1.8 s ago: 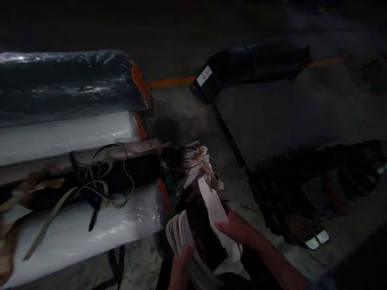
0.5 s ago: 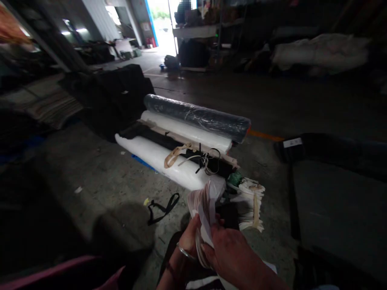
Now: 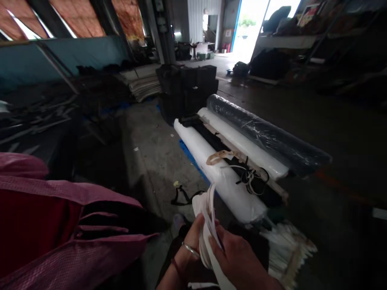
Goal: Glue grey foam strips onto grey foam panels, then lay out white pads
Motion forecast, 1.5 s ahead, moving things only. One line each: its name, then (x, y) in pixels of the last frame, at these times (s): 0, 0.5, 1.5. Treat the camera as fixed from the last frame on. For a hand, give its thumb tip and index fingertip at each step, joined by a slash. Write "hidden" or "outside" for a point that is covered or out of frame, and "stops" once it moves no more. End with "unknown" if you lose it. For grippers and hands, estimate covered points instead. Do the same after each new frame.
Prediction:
stack of white pads: (207, 228) (165, 166) (139, 117)
left hand: (206, 211)/(217, 218) (164, 156)/(170, 159) (136, 113)/(139, 119)
right hand: (213, 238)/(209, 233) (166, 163)/(166, 167) (134, 111)/(138, 119)

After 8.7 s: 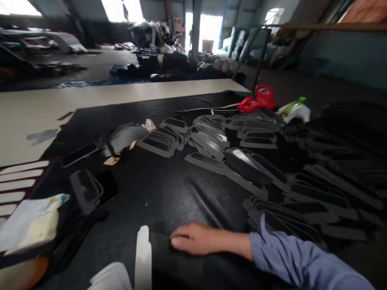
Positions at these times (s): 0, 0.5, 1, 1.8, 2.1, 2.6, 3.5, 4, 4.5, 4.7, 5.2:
stack of white pads: hidden hidden hidden (135, 283) (170, 237) (178, 221) (197, 203) (197, 218) (187, 220) (185, 220) (185, 239)
grey foam panel: (169, 248) (170, 263) (140, 269) outside stops
white pad: hidden hidden hidden hidden (191, 214) (181, 178) (189, 176) stops
white pad: hidden hidden hidden hidden hidden (181, 196) (181, 196) (186, 200) (187, 197) (188, 196) (192, 194)
right hand: (179, 228)/(179, 231) outside (160, 286)/(157, 257) (139, 241)/(145, 248) (171, 205)/(173, 209) (178, 176)/(176, 173) (195, 185)/(191, 181) (196, 197)/(191, 189) (199, 203)/(190, 187) (202, 199)/(194, 184) (184, 216)/(185, 217)

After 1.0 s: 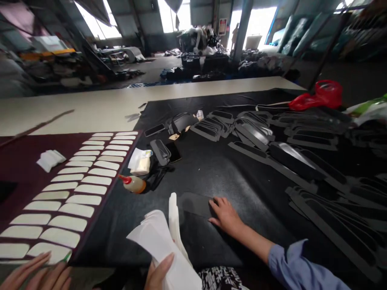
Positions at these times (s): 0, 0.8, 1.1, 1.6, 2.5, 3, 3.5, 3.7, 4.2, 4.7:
stack of white pads: hidden (202, 203) (221, 189) (226, 181) (244, 171) (245, 180) (235, 181) (232, 181) (234, 191) (230, 202)
grey foam panel: (197, 205) (163, 214) stops
white pad: hidden hidden (234, 182) (225, 157) (233, 157) stops
white pad: hidden hidden hidden (221, 172) (221, 172) (227, 174) (229, 173) (230, 172) (234, 170) (234, 170)
right hand: (211, 218)/(209, 201) (202, 183)/(205, 189) (219, 172)/(220, 175) (223, 154)/(221, 152) (238, 163)/(234, 160) (240, 171)/(235, 164) (241, 177)/(234, 164) (243, 175)/(238, 162) (234, 177)/(233, 180) (230, 188)/(228, 193)

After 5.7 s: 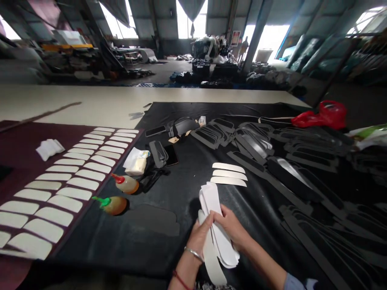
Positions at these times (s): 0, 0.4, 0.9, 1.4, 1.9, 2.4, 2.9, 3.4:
stack of white pads: (216, 226) (207, 216) (214, 225) (227, 231) (227, 231) (224, 234) (211, 237) hidden
white pad: hidden hidden hidden hidden (234, 186) (235, 185) (243, 189) (243, 189)
left hand: (212, 211)/(214, 212) (211, 212)/(210, 207) (218, 213)/(217, 208) (227, 216)/(223, 215) (227, 218)/(222, 217) (225, 222)/(222, 223) (217, 225)/(211, 221) unknown
right hand: (211, 211)/(210, 212) (210, 227)/(206, 208) (224, 222)/(218, 209) unknown

